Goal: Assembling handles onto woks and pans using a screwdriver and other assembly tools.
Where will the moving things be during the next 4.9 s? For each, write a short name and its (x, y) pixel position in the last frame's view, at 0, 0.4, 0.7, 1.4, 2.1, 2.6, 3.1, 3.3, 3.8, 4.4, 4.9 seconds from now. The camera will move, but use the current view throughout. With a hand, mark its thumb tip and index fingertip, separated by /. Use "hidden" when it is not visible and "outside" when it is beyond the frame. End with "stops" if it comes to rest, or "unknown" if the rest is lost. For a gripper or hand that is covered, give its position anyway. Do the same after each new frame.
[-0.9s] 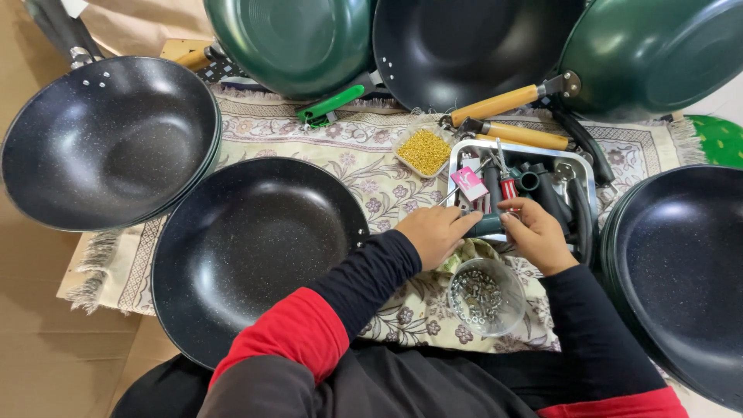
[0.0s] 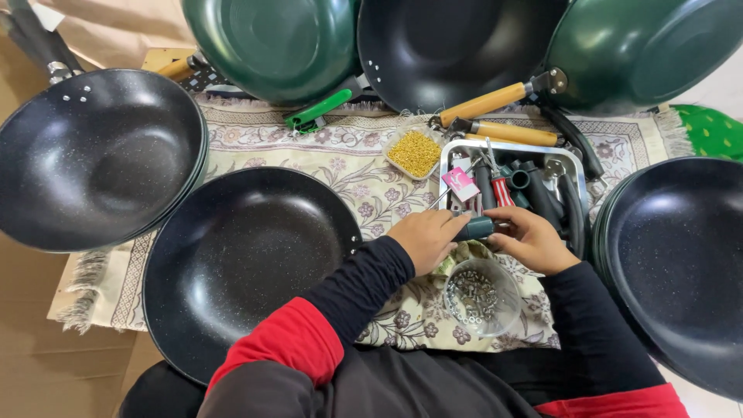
dark pan handle with green end cap: (474, 229) (474, 233) (473, 230) (474, 232) (475, 231) (475, 233) (475, 232) (473, 232) (461, 241) stops
left hand: (456, 240)/(470, 214) (457, 242)/(476, 219) (458, 241)/(473, 218) (458, 242)/(472, 219) (457, 243)/(474, 219) (457, 243)/(474, 219) (457, 244)/(475, 219) (458, 245)/(472, 219) (437, 255)/(450, 224) (441, 252)/(453, 225) (430, 255)/(438, 225)
right hand: (490, 238)/(487, 213) (487, 217)/(483, 223) (496, 243)/(496, 213) (498, 229)/(491, 220) (503, 235)/(493, 217) (497, 236)/(492, 225) (495, 240)/(487, 213) (487, 237)/(481, 216) (486, 224)/(485, 233) (484, 241)/(487, 206) (477, 246)/(474, 225)

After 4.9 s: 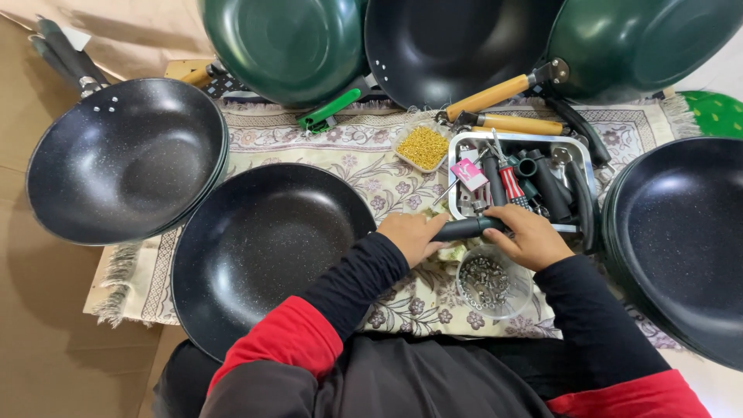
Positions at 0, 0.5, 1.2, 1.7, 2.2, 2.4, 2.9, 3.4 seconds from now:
left hand: (442, 241)/(448, 213) (438, 249)/(436, 224) (442, 246)/(437, 225) (445, 246)/(440, 226) (445, 249)/(440, 227) (446, 248)/(440, 228) (445, 248)/(441, 226) (443, 249)/(436, 232)
right hand: (487, 231)/(484, 211) (482, 233)/(485, 221) (492, 238)/(489, 212) (493, 239)/(488, 214) (495, 214)/(491, 222) (494, 217)/(489, 205) (499, 242)/(494, 216) (496, 220)/(492, 229)

